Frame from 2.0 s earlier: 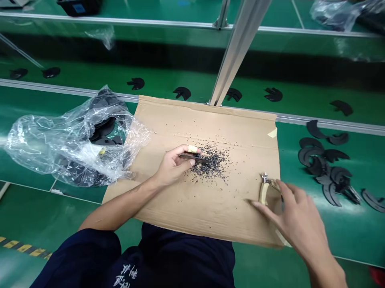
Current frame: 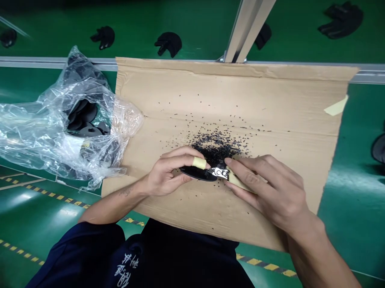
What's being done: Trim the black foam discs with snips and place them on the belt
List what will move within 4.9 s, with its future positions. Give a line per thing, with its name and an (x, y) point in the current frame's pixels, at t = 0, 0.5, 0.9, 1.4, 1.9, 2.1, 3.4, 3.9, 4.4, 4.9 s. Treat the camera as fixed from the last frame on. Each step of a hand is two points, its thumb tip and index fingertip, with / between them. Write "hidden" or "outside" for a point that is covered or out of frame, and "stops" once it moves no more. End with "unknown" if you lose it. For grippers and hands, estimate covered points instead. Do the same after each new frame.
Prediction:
yellow-handled snips: (230, 176) (232, 170) (239, 174) (240, 177) (232, 178) (232, 179) hidden (214, 170) (238, 208) (262, 178)
black layered foam disc: (199, 173) (200, 171) (201, 164) (207, 176) (206, 178) (207, 176) hidden (35, 39) stops
black notched foam piece: (104, 37) (104, 37) (104, 37) (104, 37) (104, 37) (104, 37) (95, 35) (137, 73) (201, 170) (223, 171)
left hand: (200, 175)/(210, 167) (203, 176)/(215, 163) (199, 169)/(200, 146) (202, 172)/(210, 165) (201, 174)/(212, 168) (206, 179)/(214, 169) (78, 32)/(83, 32) (103, 59)/(117, 69) (124, 127)/(123, 135) (108, 133)/(98, 124)
right hand: (228, 176)/(221, 160) (231, 170)/(228, 157) (225, 177)/(226, 157) (237, 172)/(232, 160) (231, 172)/(227, 161) (233, 173)/(227, 165) unknown

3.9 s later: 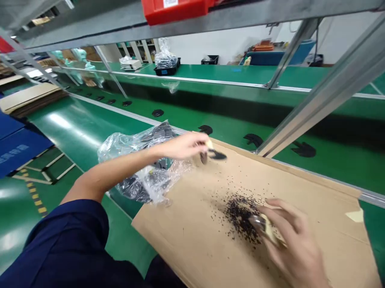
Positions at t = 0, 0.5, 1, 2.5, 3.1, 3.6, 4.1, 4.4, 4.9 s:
yellow-handled snips: (266, 228) (285, 249) (292, 241) (282, 249) (282, 276) (271, 270) (271, 271) (273, 272) (275, 263)
black notched foam piece: (215, 154) (247, 233) (267, 244) (264, 246) (263, 252) (255, 248) (256, 247) (253, 246) (252, 246)
black foam disc: hidden hidden (188, 173) (243, 236) (243, 245) (238, 243) (240, 243) (235, 241) (234, 242)
left hand: (205, 146)/(205, 149) (184, 174)/(178, 178) (185, 177)/(183, 170) (248, 239)/(256, 219) (256, 256)/(258, 237) (250, 250)/(262, 238) (251, 252)/(258, 239) (253, 258)/(253, 245) (251, 256)/(250, 245)
right hand: (262, 216)/(255, 206) (254, 229)/(267, 216) (268, 232)/(275, 241) (256, 242)/(257, 237) (255, 252)/(258, 249) (250, 249)/(249, 245) (248, 248)/(247, 244) (248, 249)/(249, 248) (249, 256)/(253, 249)

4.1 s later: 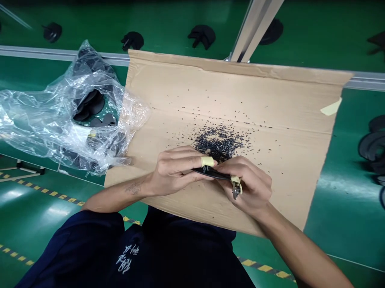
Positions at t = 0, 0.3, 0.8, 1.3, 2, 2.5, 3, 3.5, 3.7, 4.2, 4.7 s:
yellow-handled snips: (236, 186) (237, 186) (239, 180) (231, 173) (229, 173) (251, 173) (232, 182) (238, 178) (227, 183) (239, 166) (232, 169)
black notched foam piece: (215, 174) (212, 175) (210, 176) (203, 171) (203, 175) (207, 176) (210, 188) (208, 171) (210, 167) (213, 168) (213, 172)
black foam disc: (205, 172) (200, 172) (198, 173) (198, 171) (198, 175) (200, 173) (205, 185) (202, 169) (205, 167) (207, 167) (207, 171)
left hand: (215, 178)/(223, 163) (216, 183)/(217, 171) (214, 182)/(215, 171) (212, 178)/(212, 167) (211, 180)/(213, 170) (213, 184)/(214, 170) (215, 193)/(216, 182) (207, 175)/(208, 159) (203, 167)/(215, 155) (201, 164)/(217, 157) (205, 169)/(217, 161)
right hand: (216, 172)/(213, 170) (216, 173)/(214, 174) (214, 180)/(218, 173) (223, 167)/(222, 160) (231, 163)/(225, 160) (222, 170)/(227, 167) (212, 180)/(216, 179) (227, 172)/(222, 169) (226, 171)/(221, 170) (236, 161)/(231, 156) (232, 161)/(227, 156)

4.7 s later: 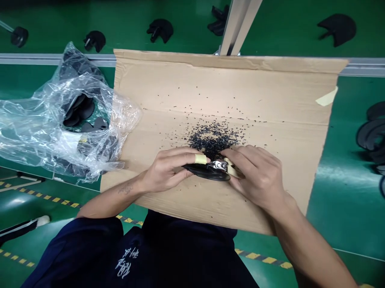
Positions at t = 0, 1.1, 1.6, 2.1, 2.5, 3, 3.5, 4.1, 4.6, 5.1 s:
yellow-handled snips: (226, 167) hidden hidden (239, 144) (175, 166) (245, 155) (259, 150) (254, 153) (250, 155) (253, 172)
black notched foam piece: (206, 172) (101, 61) (66, 33) (51, 34) (31, 34) stops
black foam disc: (200, 171) (98, 63) (64, 33) (51, 34) (33, 34) stops
black notched foam piece: (94, 40) (94, 40) (94, 40) outside (180, 150) (221, 143) (223, 141) (221, 155) (220, 158) (219, 162)
black foam disc: hidden hidden hidden hidden hidden hidden (78, 121) (207, 157) (209, 158) (206, 162)
left hand: (198, 169)/(209, 160) (56, 45)/(92, 53) (54, 33)/(58, 20) (73, 16)/(79, 13) (160, 149)/(168, 148) (106, 123)/(105, 121) (86, 112)/(84, 116) (191, 156)/(205, 162) (195, 160)/(204, 164) (210, 165)/(205, 155)

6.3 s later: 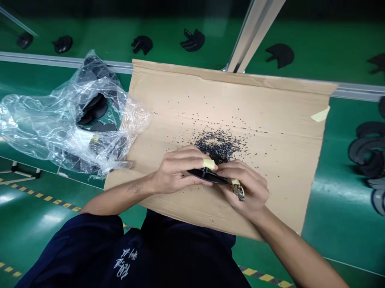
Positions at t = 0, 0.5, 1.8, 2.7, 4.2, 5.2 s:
yellow-handled snips: (238, 189) (239, 190) (236, 183) (245, 178) (230, 167) (247, 168)
black notched foam piece: (212, 177) (212, 177) (209, 175) (213, 169) (207, 173) (216, 168)
black foam disc: (201, 174) (200, 174) (198, 172) (206, 170) (202, 172) (209, 166)
left hand: (215, 182)/(219, 168) (216, 185)/(221, 170) (215, 181)/(213, 169) (205, 176)/(215, 166) (209, 174)/(221, 165) (203, 166)/(217, 157)
right hand: (215, 176)/(216, 176) (216, 178)/(215, 176) (210, 176)/(214, 175) (219, 171)/(222, 171) (234, 160)/(228, 157) (238, 162)/(232, 157)

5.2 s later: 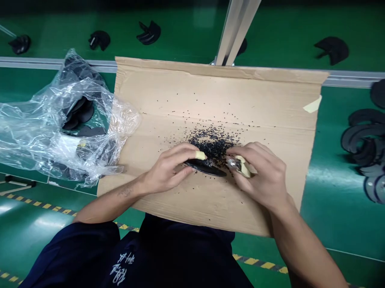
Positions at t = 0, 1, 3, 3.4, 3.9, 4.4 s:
yellow-handled snips: (239, 165) (224, 170) (237, 152) (223, 179) (244, 168) (245, 164)
black notched foam piece: (206, 167) (209, 177) (32, 31) stops
black foam disc: (200, 166) (202, 176) (32, 31) stops
black notched foam piece: (100, 39) (100, 39) (128, 61) (186, 175) (213, 164) (213, 161)
left hand: (195, 166)/(208, 155) (195, 169)/(212, 165) (111, 65)/(118, 67) (122, 124)/(126, 126) (100, 106)/(94, 100) (77, 106)/(87, 107)
right hand: (229, 160)/(223, 155) (221, 160)/(222, 159) (223, 146)/(212, 125) (203, 170)/(202, 169) (219, 164)/(228, 163) (219, 158)/(228, 162)

